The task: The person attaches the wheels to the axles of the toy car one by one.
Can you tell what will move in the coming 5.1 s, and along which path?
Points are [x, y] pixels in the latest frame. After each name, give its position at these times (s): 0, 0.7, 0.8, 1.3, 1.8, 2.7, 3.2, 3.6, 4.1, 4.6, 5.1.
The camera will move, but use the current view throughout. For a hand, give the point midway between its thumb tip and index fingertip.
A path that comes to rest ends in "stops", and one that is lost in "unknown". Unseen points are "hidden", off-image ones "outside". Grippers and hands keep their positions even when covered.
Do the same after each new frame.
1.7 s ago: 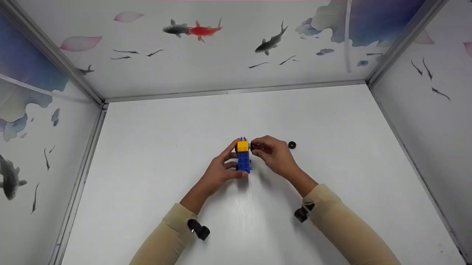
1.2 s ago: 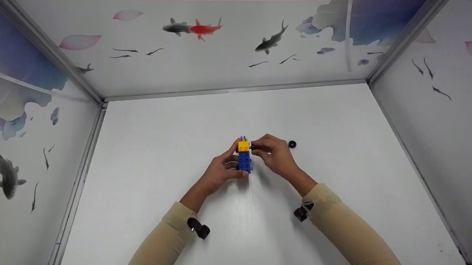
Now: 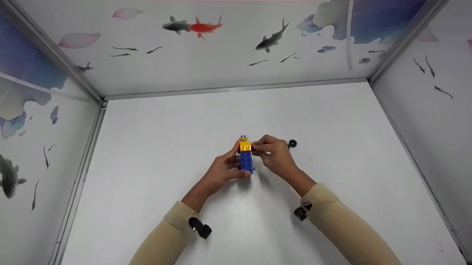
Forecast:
right hand: [256, 149] [255, 149] [256, 148] [256, 148] [253, 148] [269, 153] [277, 152] [280, 152] [280, 154] [280, 153] [277, 150]

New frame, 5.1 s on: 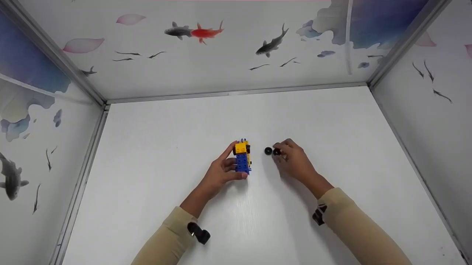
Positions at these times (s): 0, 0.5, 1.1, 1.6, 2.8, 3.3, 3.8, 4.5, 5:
black toy wheel: [277, 152] [269, 152] [259, 158] [256, 163] [253, 166] stops
right hand: [278, 153] [270, 154] [260, 161] [257, 165] [254, 169] stops

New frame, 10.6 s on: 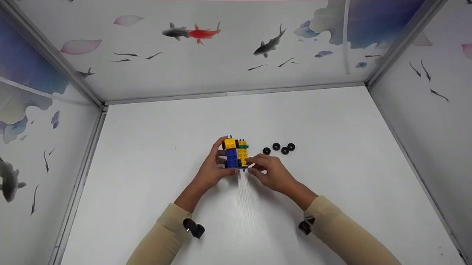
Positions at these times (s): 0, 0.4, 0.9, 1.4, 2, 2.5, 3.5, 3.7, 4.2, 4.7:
blue and yellow toy car: [232, 153] [222, 153] [218, 154] [216, 155] [215, 156] stops
black toy wheel: [237, 144] [227, 145] [223, 146] [221, 148] [221, 148] stops
black toy wheel: [240, 163] [229, 163] [226, 164] [223, 165] [222, 165] [222, 165] [222, 165] [223, 166] [222, 165] [220, 162]
left hand: [237, 154] [228, 153] [223, 154] stops
right hand: [250, 167] [252, 167] [254, 168] [255, 167] [257, 168] [258, 168] stops

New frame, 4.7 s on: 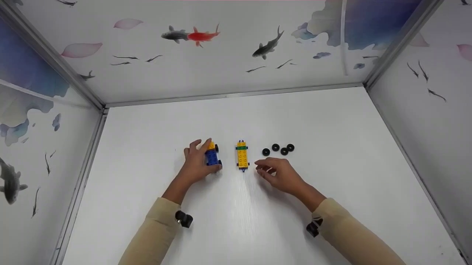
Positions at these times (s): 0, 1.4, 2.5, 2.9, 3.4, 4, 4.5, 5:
left hand: [220, 153] [253, 159] stops
right hand: [260, 169] [264, 167] [266, 166] [266, 165] [266, 166] [269, 164] [275, 160] [282, 155]

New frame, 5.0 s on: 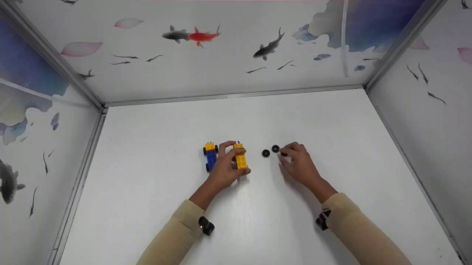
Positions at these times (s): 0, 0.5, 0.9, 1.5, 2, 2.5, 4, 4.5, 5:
yellow toy chassis with green stripe: [240, 157] [240, 157] [238, 156] [238, 157] [240, 158] [243, 159] [248, 161] stops
black toy wheel: [290, 149] [290, 149] [290, 150] [292, 152] [278, 150] [266, 150] [257, 152] stops
left hand: [251, 161] [250, 161] [248, 160] [245, 154] [245, 153] [247, 154] [252, 158] stops
right hand: [282, 156] [292, 151] [293, 152] [292, 153] [279, 151] [268, 152] [259, 155] stops

